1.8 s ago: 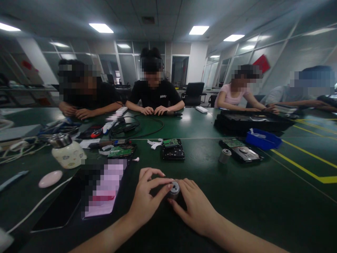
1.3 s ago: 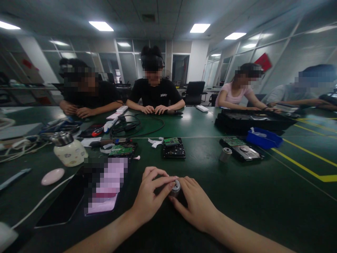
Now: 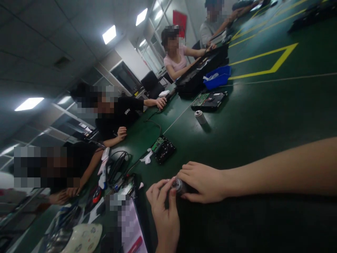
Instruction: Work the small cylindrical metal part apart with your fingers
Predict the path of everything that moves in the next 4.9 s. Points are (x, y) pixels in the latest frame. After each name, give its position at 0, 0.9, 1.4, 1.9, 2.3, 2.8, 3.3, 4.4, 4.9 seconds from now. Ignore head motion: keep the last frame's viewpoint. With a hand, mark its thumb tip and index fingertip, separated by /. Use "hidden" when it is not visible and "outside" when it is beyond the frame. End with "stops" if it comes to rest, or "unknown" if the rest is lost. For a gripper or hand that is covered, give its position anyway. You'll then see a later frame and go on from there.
left hand: (172, 188)/(174, 180) (173, 186)/(176, 179) (173, 186)/(176, 177) (176, 189)/(181, 178) (177, 191)/(180, 178) (172, 185)/(168, 173) (172, 190)/(170, 174) (178, 190)/(182, 176) (163, 187)/(160, 172)

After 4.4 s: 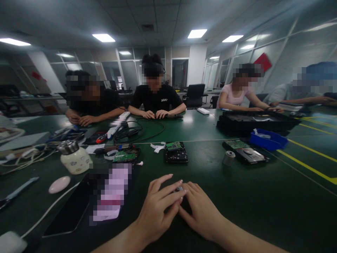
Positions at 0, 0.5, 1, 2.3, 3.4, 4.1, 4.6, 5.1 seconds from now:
small cylindrical metal part: (180, 193) (178, 194) (178, 194) hidden hidden hidden (190, 247) (188, 252)
left hand: (176, 198)/(187, 191) (164, 184)/(169, 171) (164, 183)/(167, 172) (183, 194)/(190, 184) (198, 249)/(195, 241) (195, 237)/(191, 233) (192, 245)/(188, 225) (188, 250)/(185, 230)
right hand: (178, 204)/(173, 193) (176, 204)/(174, 191) (176, 203)/(174, 190) (180, 197)/(179, 186) (191, 250)/(188, 225) outside/(185, 229) outside/(185, 233) outside/(184, 233)

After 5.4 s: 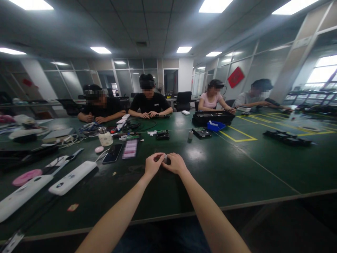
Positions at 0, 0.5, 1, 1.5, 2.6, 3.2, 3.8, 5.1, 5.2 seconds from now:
left hand: (164, 155)/(164, 152) (158, 151)/(157, 149) (153, 154)/(152, 151) (161, 153)/(160, 150) (163, 154)/(163, 151) (155, 153)/(153, 150) (163, 153)/(162, 151) (164, 155)/(163, 154) (163, 155)/(163, 154)

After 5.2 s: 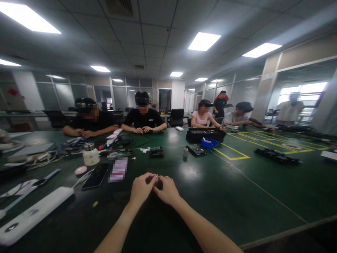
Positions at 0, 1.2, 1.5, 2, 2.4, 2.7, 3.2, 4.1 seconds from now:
left hand: (157, 176)/(156, 175) (155, 175)/(156, 171) (156, 176)/(156, 173) (157, 176)/(157, 173) (155, 177)/(155, 172) (155, 177)/(156, 172) (152, 171)/(150, 168) (154, 171)/(153, 168)

